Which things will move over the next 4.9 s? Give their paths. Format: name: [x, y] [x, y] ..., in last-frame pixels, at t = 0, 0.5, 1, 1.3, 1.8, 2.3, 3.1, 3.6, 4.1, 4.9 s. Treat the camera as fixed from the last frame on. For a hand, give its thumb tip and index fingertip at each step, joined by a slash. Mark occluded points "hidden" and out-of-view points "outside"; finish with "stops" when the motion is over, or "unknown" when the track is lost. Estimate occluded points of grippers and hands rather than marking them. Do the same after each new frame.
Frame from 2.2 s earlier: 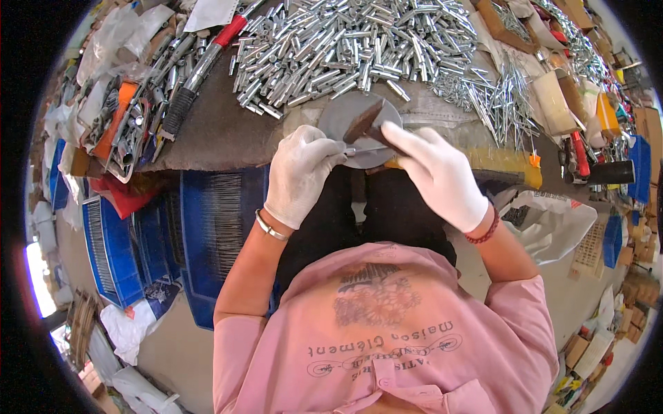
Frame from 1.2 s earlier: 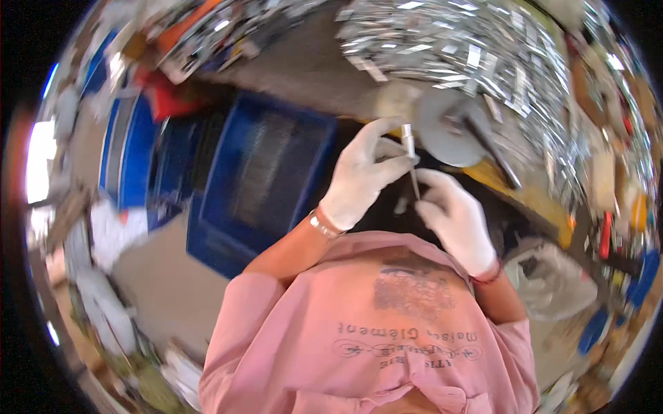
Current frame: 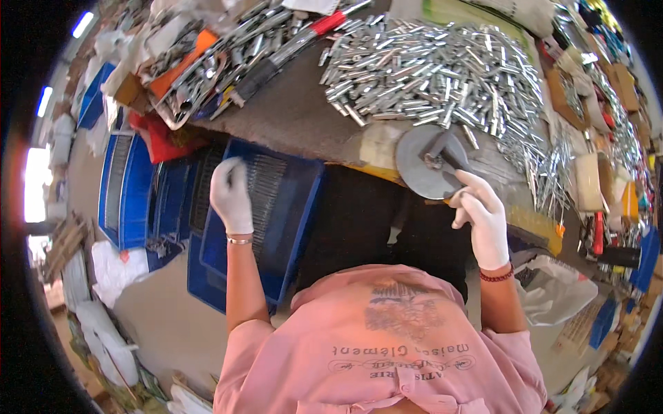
silver metal socket: hidden [349, 116] [405, 171] [408, 171] [406, 171] [403, 172] [400, 175] [405, 176] stops
thin flat metal rod: hidden hidden [523, 169] [471, 178] [428, 181] [427, 180] [428, 181] [436, 182] stops
left hand: [242, 170]/[240, 167] [340, 113]/[349, 108] [400, 175]/[405, 167] [405, 173]/[405, 169] [401, 174]/[404, 168] [398, 175]/[402, 167] [394, 180]/[398, 173] [398, 181]/[402, 175] stops
right hand: [466, 197]/[457, 175] [503, 210]/[501, 198] [525, 178]/[527, 182] [490, 194]/[491, 193] [450, 190]/[448, 187] [449, 189]/[446, 185] [508, 163]/[506, 162] [501, 161]/[503, 159] [426, 167]/[412, 134] [457, 177]/[459, 153]

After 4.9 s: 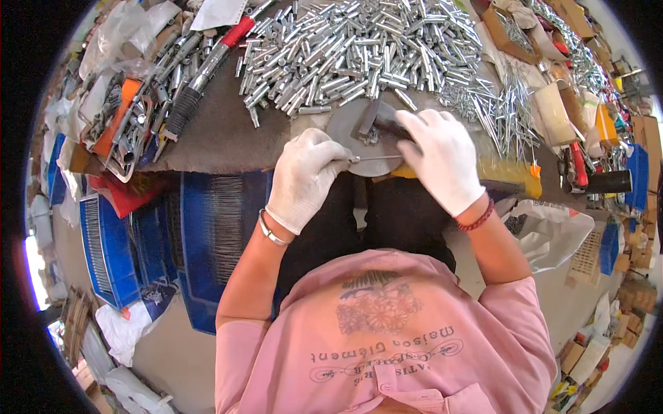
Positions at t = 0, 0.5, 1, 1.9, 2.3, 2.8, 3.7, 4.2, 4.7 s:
hammer with dark handle: [397, 126] [388, 162] [402, 132] stops
silver metal socket: [348, 159] [342, 160] [347, 160] [241, 199] [238, 270] hidden hidden hidden hidden
thin flat metal rod: [379, 157] [373, 161] [378, 160] [272, 218] hidden hidden hidden hidden hidden
silver metal socket: hidden hidden hidden hidden hidden hidden [306, 123] [343, 152] [349, 157]
left hand: [345, 165]/[344, 159] [344, 164]/[344, 157] [343, 165]/[342, 158] [249, 210]/[239, 201] [231, 257]/[223, 258] [202, 242]/[198, 246] [307, 125]/[308, 116] [334, 153]/[343, 142] [348, 162]/[347, 156]
right hand: [403, 145]/[396, 120] [413, 182]/[387, 156] [396, 164]/[399, 151] [412, 164]/[400, 141] [424, 148]/[412, 134] [414, 158]/[401, 144] [491, 141]/[493, 141] [473, 120]/[476, 119] [484, 106]/[483, 101]

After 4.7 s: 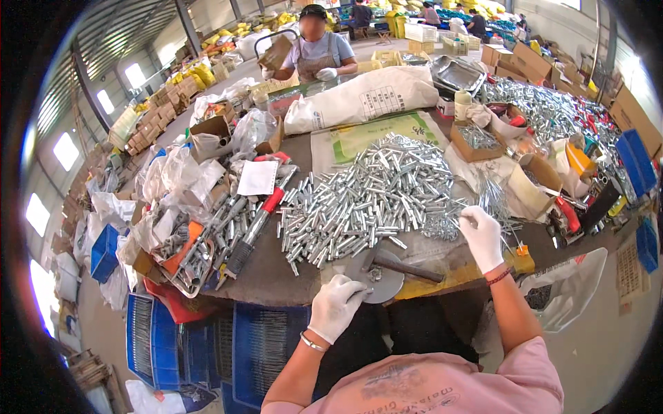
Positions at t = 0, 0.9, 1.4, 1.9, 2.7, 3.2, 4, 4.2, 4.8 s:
silver metal socket: [365, 291] [354, 283] [357, 288] [357, 284] stops
thin flat metal rod: [454, 215] [442, 255] [452, 260] [450, 256] [450, 254] [450, 245] stops
left hand: [365, 295]/[363, 290] [354, 285]/[352, 280] [359, 293]/[355, 285] [358, 290]/[355, 280] [360, 282]/[357, 276] stops
right hand: [461, 221]/[460, 217] [450, 253]/[455, 247] [452, 260]/[457, 256] [452, 258]/[456, 253] [452, 258]/[454, 254] [453, 253]/[450, 245] stops

